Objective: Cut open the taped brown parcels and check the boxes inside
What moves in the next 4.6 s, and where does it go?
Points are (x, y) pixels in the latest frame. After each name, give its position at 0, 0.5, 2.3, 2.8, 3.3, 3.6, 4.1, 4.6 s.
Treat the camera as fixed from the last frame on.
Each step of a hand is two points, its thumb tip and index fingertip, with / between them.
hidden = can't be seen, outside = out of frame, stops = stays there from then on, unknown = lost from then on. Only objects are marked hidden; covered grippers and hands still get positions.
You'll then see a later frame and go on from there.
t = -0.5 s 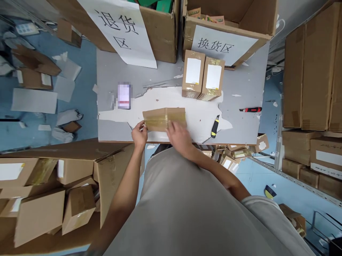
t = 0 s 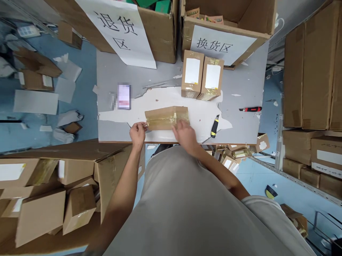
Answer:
taped brown parcel: (167, 118) (178, 117) (188, 123) (188, 123) (180, 124) (179, 123) (177, 123) (167, 119)
yellow and black utility knife: (215, 127) (215, 127) (215, 127) (216, 125) (214, 134) (218, 149) (197, 130) (182, 118)
brown parcel with white label: (192, 74) (192, 74) (208, 72) (211, 74) stops
brown parcel with white label: (212, 79) (212, 79) (230, 75) (232, 78) stops
left hand: (141, 123)/(145, 124) (163, 121)/(160, 118) (204, 88)/(199, 83) (183, 110)/(179, 104) (165, 120)/(162, 114) (166, 120)/(165, 114) (166, 128)/(165, 121) (152, 123)/(152, 117)
right hand: (171, 126)/(174, 121) (194, 119)/(194, 119) (229, 89)/(229, 85) (211, 123)/(217, 120) (212, 135)/(215, 131) (215, 149)/(218, 143) (197, 123)/(199, 127) (183, 120)/(184, 117)

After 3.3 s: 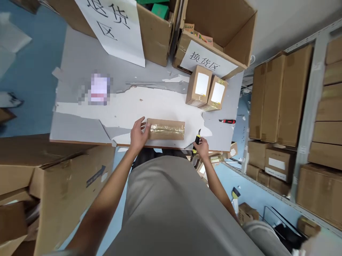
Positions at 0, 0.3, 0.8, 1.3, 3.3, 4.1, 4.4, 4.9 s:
taped brown parcel: (166, 129) (164, 128) (163, 128) (151, 123) (153, 123) (156, 123) stops
yellow and black utility knife: (197, 142) (200, 156) (183, 137) (169, 123) (182, 129) (191, 131) (188, 131) (183, 136)
left hand: (150, 124)/(146, 117) (151, 124)/(150, 117) (150, 132)/(148, 124) (135, 125)/(135, 119) (135, 122)/(137, 116) (142, 119)/(137, 116) (142, 120)/(137, 117) (142, 123)/(138, 122)
right hand: (195, 143)/(197, 138) (198, 156)/(200, 150) (182, 130)/(184, 134) (169, 126)/(171, 123) (174, 128)/(172, 127) (186, 131)/(180, 128) (184, 131)/(180, 130) (179, 129)/(179, 134)

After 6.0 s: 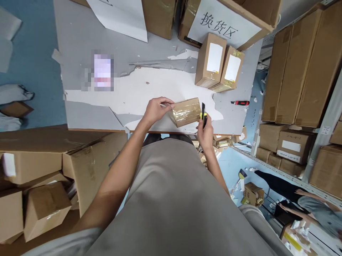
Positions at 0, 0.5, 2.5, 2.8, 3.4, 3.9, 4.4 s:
taped brown parcel: (185, 112) (186, 112) (186, 111) (183, 115) (183, 115) (174, 113) (175, 112)
yellow and black utility knife: (203, 117) (179, 122) (210, 109) (200, 118) (198, 120) (190, 117) (190, 115)
left hand: (176, 106)/(174, 104) (176, 106)/(174, 105) (175, 103)/(172, 104) (184, 106)/(176, 97) (184, 107)/(178, 102) (172, 105)/(164, 100) (172, 106)/(165, 102)
right hand: (199, 119)/(199, 112) (179, 125)/(180, 115) (209, 110)/(205, 105) (201, 116)/(199, 113) (198, 123)/(197, 117) (191, 120)/(189, 113) (192, 120)/(190, 110)

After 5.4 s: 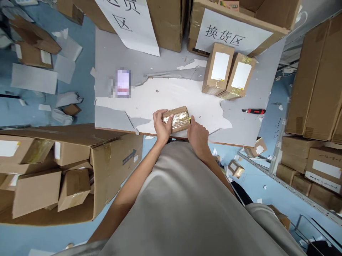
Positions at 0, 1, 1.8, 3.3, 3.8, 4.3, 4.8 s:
taped brown parcel: (176, 119) (177, 119) (178, 120) (173, 119) (181, 115) stops
yellow and black utility knife: (190, 122) (192, 120) (192, 121) (198, 122) (197, 118) (181, 119) (184, 119)
left hand: (172, 113)/(168, 111) (173, 113)/(168, 111) (174, 113)/(169, 111) (153, 114)/(151, 112) (168, 119)/(168, 113) stops
right hand: (191, 126)/(192, 117) (194, 125)/(193, 115) (195, 127)/(194, 118) (197, 117)/(197, 123) (196, 119)/(195, 113) (175, 119)/(176, 118) (177, 119)/(175, 119)

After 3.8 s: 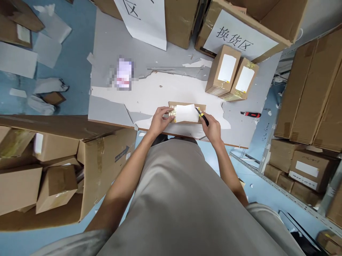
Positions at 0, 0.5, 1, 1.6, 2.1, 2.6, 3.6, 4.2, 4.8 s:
taped brown parcel: (186, 113) (186, 114) (187, 114) (187, 117) (187, 116) (186, 116) (190, 119) stops
yellow and black utility knife: (203, 117) (186, 117) (189, 117) (213, 122) (220, 122) (220, 122) (223, 132) (222, 132) (218, 129)
right hand: (202, 117)/(200, 112) (181, 117)/(180, 115) (182, 116)/(179, 117) (208, 122)/(203, 123) (215, 124)/(209, 121) (216, 123)/(209, 121) (221, 132)/(213, 129) (220, 133)/(211, 128) (214, 131)/(207, 126)

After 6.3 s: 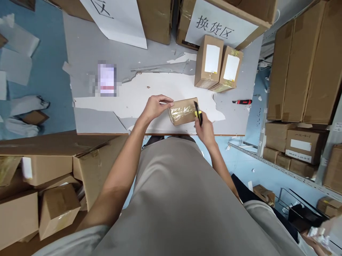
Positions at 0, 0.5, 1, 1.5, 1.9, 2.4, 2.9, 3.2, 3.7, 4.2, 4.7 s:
yellow and black utility knife: (198, 114) (176, 120) (175, 124) (206, 115) (203, 119) (201, 115) (201, 116) (201, 115) (200, 113) (201, 120) (201, 116)
left hand: (174, 104)/(173, 102) (174, 106)/(174, 103) (172, 106)/(175, 106) (171, 103)/(170, 100) (197, 114)/(198, 112) (197, 114)/(197, 112) (197, 114)/(197, 112) (196, 120)/(199, 113) (196, 122)/(198, 113) (193, 123)/(198, 113) (196, 120)/(197, 112)
right hand: (196, 117)/(195, 111) (176, 123)/(177, 114) (178, 130)/(178, 126) (204, 116)/(203, 114) (202, 119)/(199, 115) (202, 117)/(199, 110) (202, 119)/(199, 110) (202, 118)/(200, 109) (200, 120)/(201, 110) (202, 125)/(202, 120) (200, 117)/(198, 112)

